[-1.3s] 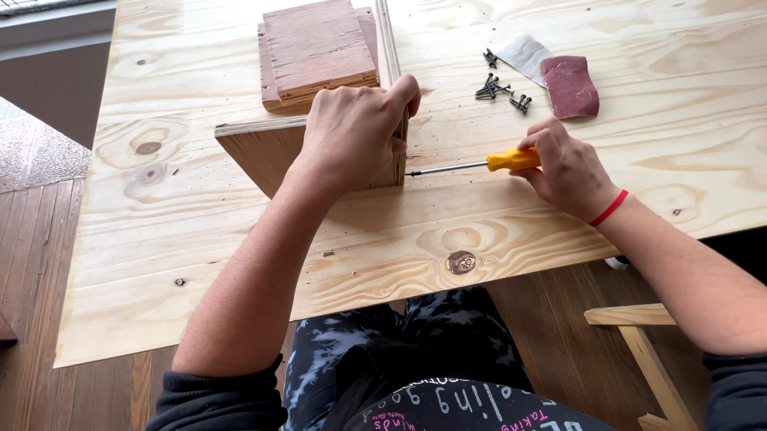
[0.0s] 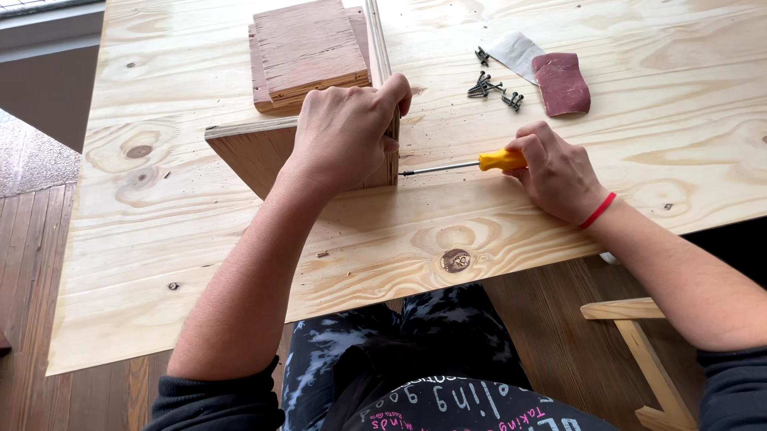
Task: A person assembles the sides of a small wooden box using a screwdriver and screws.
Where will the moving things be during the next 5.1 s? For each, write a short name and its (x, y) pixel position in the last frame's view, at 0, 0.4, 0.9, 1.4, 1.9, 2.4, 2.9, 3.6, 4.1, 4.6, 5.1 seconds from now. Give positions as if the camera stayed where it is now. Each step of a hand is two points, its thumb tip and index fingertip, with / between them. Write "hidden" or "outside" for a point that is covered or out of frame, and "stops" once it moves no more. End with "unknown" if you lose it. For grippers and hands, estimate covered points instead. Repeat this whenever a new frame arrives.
right hand: (505, 170)/(516, 145) (496, 184)/(508, 151) (505, 164)/(504, 143) (500, 172)/(511, 147) (493, 175)/(505, 141) (505, 166)/(513, 141) (498, 185)/(507, 150) (491, 165)/(496, 169) (497, 171)/(499, 165) (496, 169)/(499, 167) (487, 156)/(501, 156)

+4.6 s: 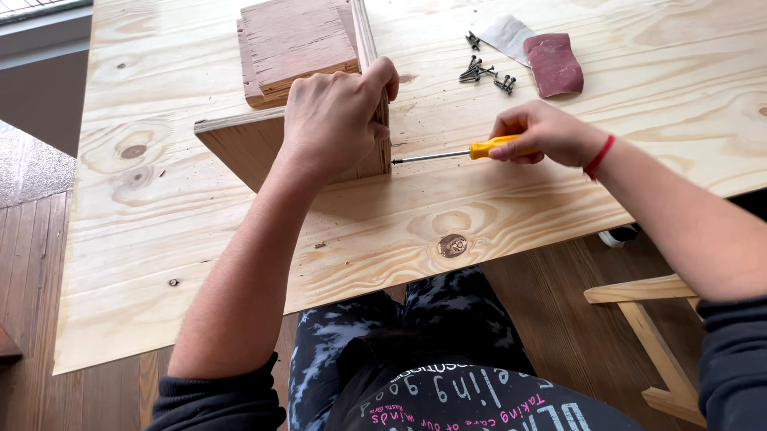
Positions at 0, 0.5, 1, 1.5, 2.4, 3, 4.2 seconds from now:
yellow-handled screwdriver: (476, 151) (474, 155) (475, 147) (475, 149) (472, 142) (472, 148) (492, 96)
left hand: (381, 130)/(380, 95) (383, 132)/(380, 98) (382, 130)/(380, 94) (382, 130)/(379, 96) (380, 132)/(379, 97) (380, 131)/(382, 96) (341, 135)/(345, 52)
right hand: (491, 157)/(495, 154) (483, 144)/(496, 143) (496, 150)/(492, 155) (495, 142)/(501, 159) (475, 154)/(496, 123) (486, 161)/(493, 144) (501, 111)/(510, 88)

